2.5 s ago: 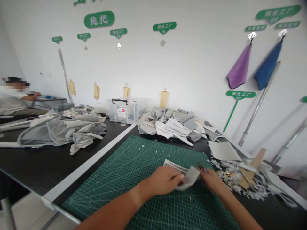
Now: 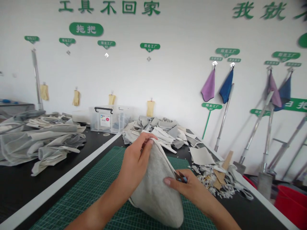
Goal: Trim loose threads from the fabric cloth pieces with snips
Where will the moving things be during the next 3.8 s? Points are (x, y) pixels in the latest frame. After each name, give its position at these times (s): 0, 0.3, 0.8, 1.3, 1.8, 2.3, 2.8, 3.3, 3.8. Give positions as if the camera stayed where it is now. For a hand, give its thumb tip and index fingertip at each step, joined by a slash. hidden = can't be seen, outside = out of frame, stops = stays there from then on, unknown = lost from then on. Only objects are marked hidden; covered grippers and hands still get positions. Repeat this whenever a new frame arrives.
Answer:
light gray fabric cloth: (156, 187) (153, 186) (147, 153) (161, 204) (162, 208) (156, 204) (152, 205) stops
blue thread snips: hidden (193, 175) (209, 151) outside (183, 171) (142, 159) (144, 165) (147, 162) (144, 165)
left hand: (151, 141)/(156, 139) (138, 128)/(144, 127) (125, 108)/(128, 106) (113, 203)/(113, 209) (131, 172)/(127, 171) unknown

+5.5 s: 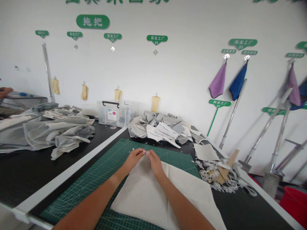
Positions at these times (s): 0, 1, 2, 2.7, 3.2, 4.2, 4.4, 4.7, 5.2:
blue thread snips: hidden (148, 155) (147, 155) (146, 155) (147, 154) (149, 154) (151, 154) (154, 153) (156, 146)
left hand: (145, 152)/(147, 153) (142, 152)/(145, 151) (144, 154)/(145, 156) (144, 154)/(146, 156) (144, 154)/(146, 155) (143, 152)/(144, 153) (138, 150)/(139, 151) (140, 155)/(141, 154) (143, 155)/(143, 155)

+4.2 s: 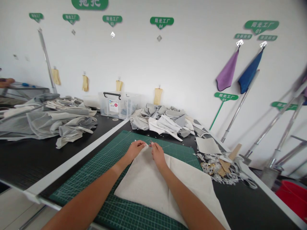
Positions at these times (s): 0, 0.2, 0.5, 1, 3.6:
light gray fabric cloth: (163, 187) (163, 187) (163, 187) (167, 187) (158, 172)
blue thread snips: (151, 146) (153, 146) (156, 145) (159, 138) (196, 158)
left hand: (145, 144)/(146, 145) (141, 142)/(141, 143) (142, 146)/(143, 146) (145, 146)/(146, 147) (189, 161)/(187, 160)

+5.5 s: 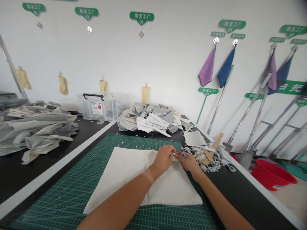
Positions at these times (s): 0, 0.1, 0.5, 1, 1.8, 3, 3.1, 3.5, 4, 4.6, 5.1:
blue thread snips: (183, 153) (183, 153) (182, 154) (183, 154) (182, 155) (177, 155) (176, 155) (175, 154) stops

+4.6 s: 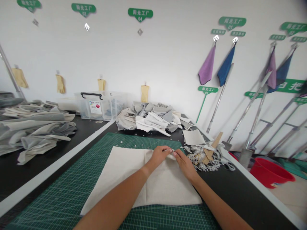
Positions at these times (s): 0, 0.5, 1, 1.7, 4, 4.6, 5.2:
light gray fabric cloth: (139, 171) (139, 171) (139, 171) (147, 180) (146, 186) (152, 188) (152, 187)
blue thread snips: (174, 152) (174, 152) (179, 151) (180, 157) (175, 146) (175, 147) (174, 148)
left hand: (172, 151)/(173, 152) (172, 150)/(173, 151) (172, 150)/(173, 151) (167, 137)/(168, 138) (142, 141)/(143, 140) (169, 148)/(169, 148) (168, 147)/(169, 147)
right hand: (175, 154)/(175, 157) (175, 153)/(175, 157) (176, 151)/(176, 156) (173, 160)/(175, 162) (170, 147)/(173, 150) unknown

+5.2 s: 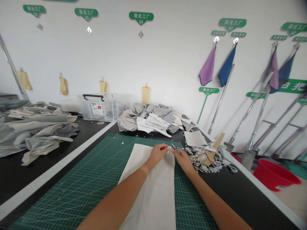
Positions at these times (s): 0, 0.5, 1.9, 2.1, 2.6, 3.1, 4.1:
light gray fabric cloth: (153, 188) (154, 189) (154, 190) (154, 190) (154, 189) (154, 189) (150, 172)
blue thread snips: (176, 149) hidden (171, 150) (171, 150) (172, 150) (172, 157) (173, 176)
left hand: (169, 148)/(170, 148) (169, 148)/(170, 149) (169, 149)/(171, 149) (169, 149)/(171, 149) (169, 149)/(171, 149) (170, 148)/(171, 149) (143, 101)/(143, 100)

